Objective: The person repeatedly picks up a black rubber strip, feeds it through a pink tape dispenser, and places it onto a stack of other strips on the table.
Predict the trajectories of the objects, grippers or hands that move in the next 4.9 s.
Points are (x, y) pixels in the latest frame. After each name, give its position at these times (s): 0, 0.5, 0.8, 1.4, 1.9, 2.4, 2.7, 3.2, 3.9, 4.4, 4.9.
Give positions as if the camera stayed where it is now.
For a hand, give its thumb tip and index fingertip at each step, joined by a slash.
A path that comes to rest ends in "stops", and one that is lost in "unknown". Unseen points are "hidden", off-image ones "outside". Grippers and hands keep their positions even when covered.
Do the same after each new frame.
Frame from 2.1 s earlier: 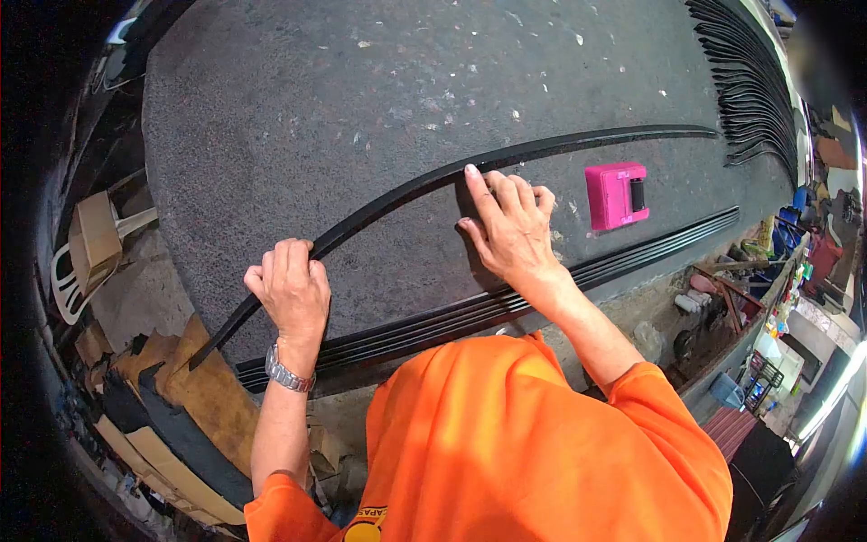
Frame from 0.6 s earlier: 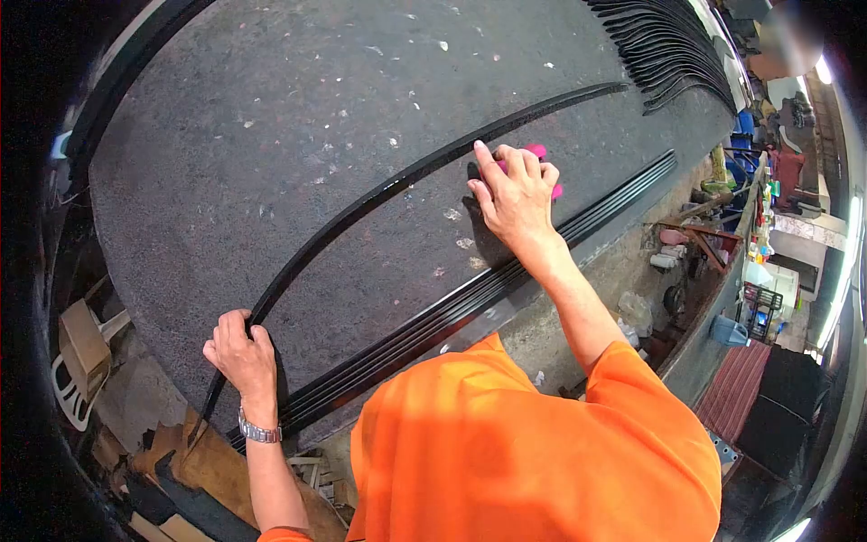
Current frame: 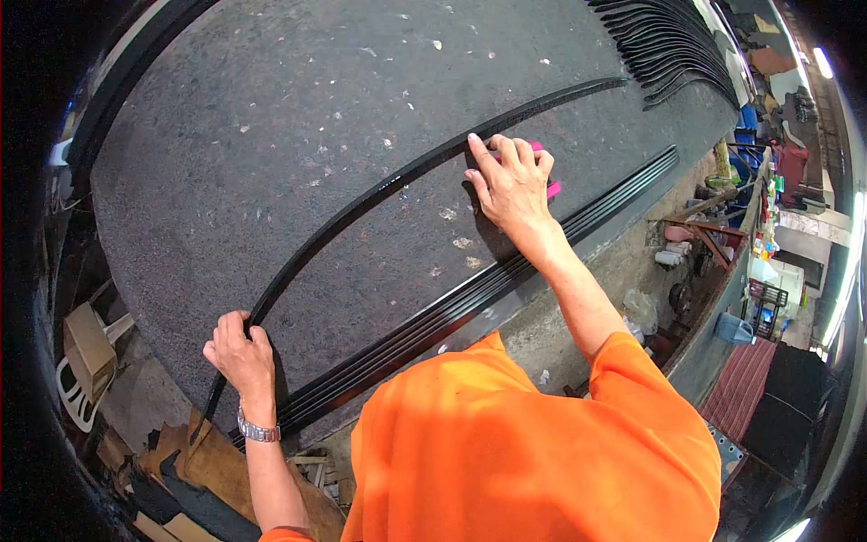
long black rubber strip: (373, 196) (367, 202) (313, 181) (272, 238) (256, 263) (246, 281) (246, 279) (251, 269) (240, 298) (234, 314) (258, 262)
left hand: (249, 328)/(244, 316) (247, 325)/(242, 314) (247, 302)/(239, 290) (234, 391)/(228, 385) (237, 389)/(231, 391) (237, 390)/(230, 390) (237, 389)/(230, 390) (236, 389)/(230, 390) (236, 389)/(228, 386) (231, 405)/(217, 398) (227, 411)/(221, 406)
right hand: (472, 176)/(476, 139) (430, 209)/(430, 158) (395, 189)/(392, 132) (317, 313)/(284, 278) (290, 299)/(258, 267) (278, 343)/(241, 325) (279, 348)/(242, 324) (282, 324)/(249, 294) (283, 341)/(245, 312) unknown

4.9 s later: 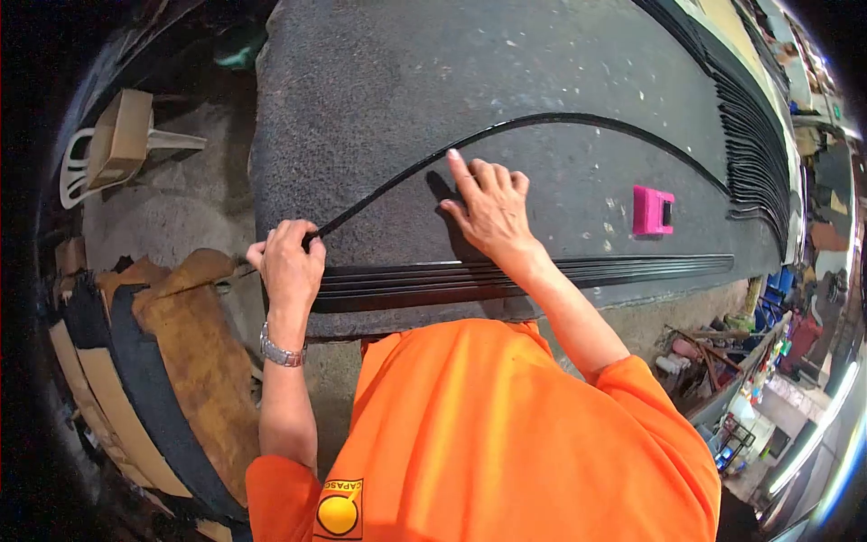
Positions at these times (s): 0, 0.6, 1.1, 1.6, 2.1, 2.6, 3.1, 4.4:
long black rubber strip: (494, 129) (499, 127) (501, 127) (562, 116) (588, 116) (631, 130) (617, 116) outside
left hand: (315, 240)/(311, 231) (315, 240)/(310, 230) (316, 241)/(311, 232) (317, 244)/(309, 233) (372, 207)/(360, 186) (389, 195)/(381, 180) (372, 131)/(367, 126) outside
right hand: (448, 205)/(453, 156) (472, 178)/(487, 132) (414, 229)/(409, 179) (524, 196)/(547, 167) (606, 231)/(634, 202) (713, 191)/(727, 172) (720, 168)/(719, 147) (682, 68)/(692, 66)

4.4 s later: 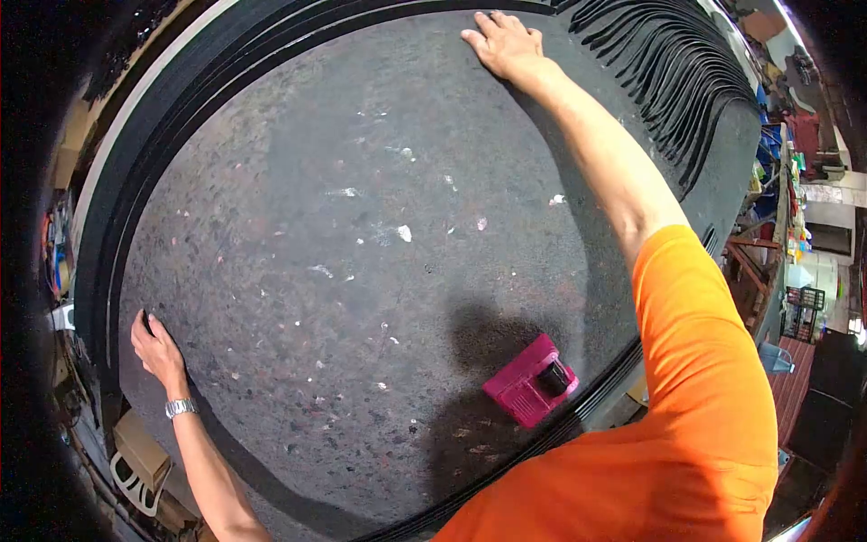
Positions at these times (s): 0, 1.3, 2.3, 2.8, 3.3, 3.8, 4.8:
long black rubber strip: (237, 84) (178, 142) (167, 142) (167, 142) hidden hidden hidden
long black rubber strip: hidden hidden hidden hidden hidden (615, 399) (566, 252)
left hand: (150, 317)/(139, 310) (111, 350)/(95, 330) (347, 507)/(297, 496) (350, 510)/(297, 497) (337, 494)/(289, 489) (557, 453)/(553, 450) unknown
right hand: (464, 36)/(480, 12) (444, 164)/(454, 123) (432, 154)/(447, 124) (355, 457)/(335, 442) (526, 502)/(521, 501) (655, 366)/(668, 347) (700, 321)/(707, 314)

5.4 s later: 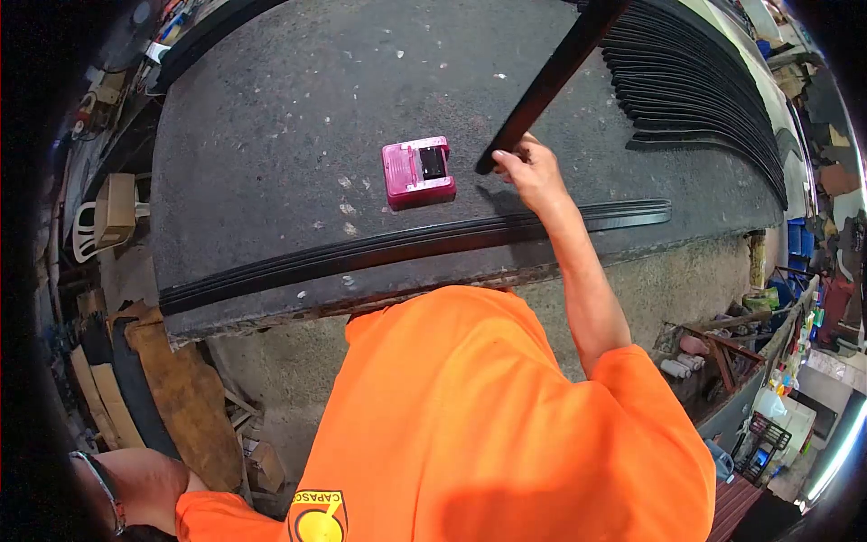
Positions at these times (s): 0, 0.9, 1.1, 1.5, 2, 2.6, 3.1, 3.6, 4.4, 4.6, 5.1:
long black rubber strip: (576, 47) (447, 43) (419, 27) (267, 211) (304, 237) (307, 222) (281, 199) (314, 184) (299, 185) (328, 185) (418, 162)
right hand: (497, 155)/(494, 145) (447, 142)/(440, 126) (486, 150)/(482, 132) (638, 198)/(633, 187) (571, 217)/(554, 204) (430, 201)/(419, 189) (337, 192)/(334, 183) (386, 176)/(382, 164) (367, 184)/(363, 176) (379, 182)/(376, 173) (531, 172)/(526, 168)

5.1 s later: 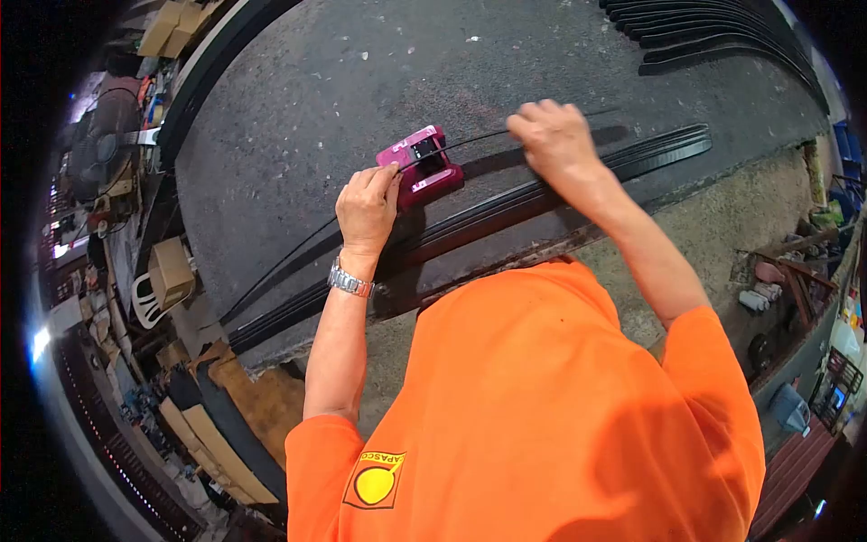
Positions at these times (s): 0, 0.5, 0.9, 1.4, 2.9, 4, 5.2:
long black rubber strip: (404, 165) (498, 133) (571, 132) (655, 155) (652, 117) hidden (266, 257)
left hand: (398, 177)/(395, 168) (402, 175)/(394, 169) (410, 171)/(400, 167) (430, 156)/(418, 152) (415, 122)/(407, 119) unknown
right hand: (529, 136)/(521, 134) (703, 133)/(705, 127) (782, 170)/(784, 168) (835, 252)/(841, 251) unknown

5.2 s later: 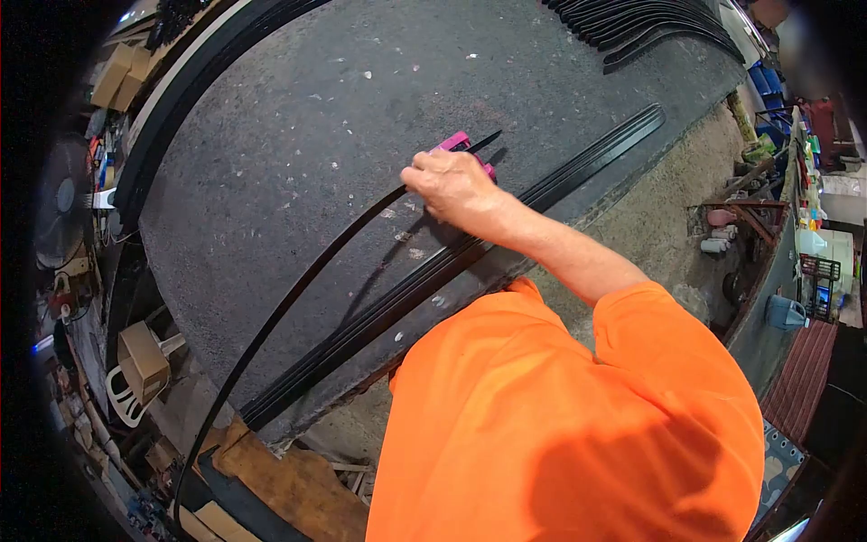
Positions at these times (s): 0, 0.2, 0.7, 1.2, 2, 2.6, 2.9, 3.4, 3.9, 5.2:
long black rubber strip: (291, 295) (323, 263) (399, 199) (524, 126) (656, 113) (646, 120) (557, 97) (401, 205) (311, 288) (564, 117)
left hand: (197, 539)/outside (199, 512)/(205, 520) (226, 424)/(224, 430) (288, 332)/(281, 339) (476, 146)/(467, 148) (453, 97)/(440, 99) (186, 279)/(173, 283) unknown
right hand: (426, 190)/(421, 185) (472, 163)/(464, 154) (589, 109)/(591, 105) (688, 109)/(690, 106) (785, 198)/(790, 199) (812, 236)/(816, 235) (729, 149)/(731, 144) unknown

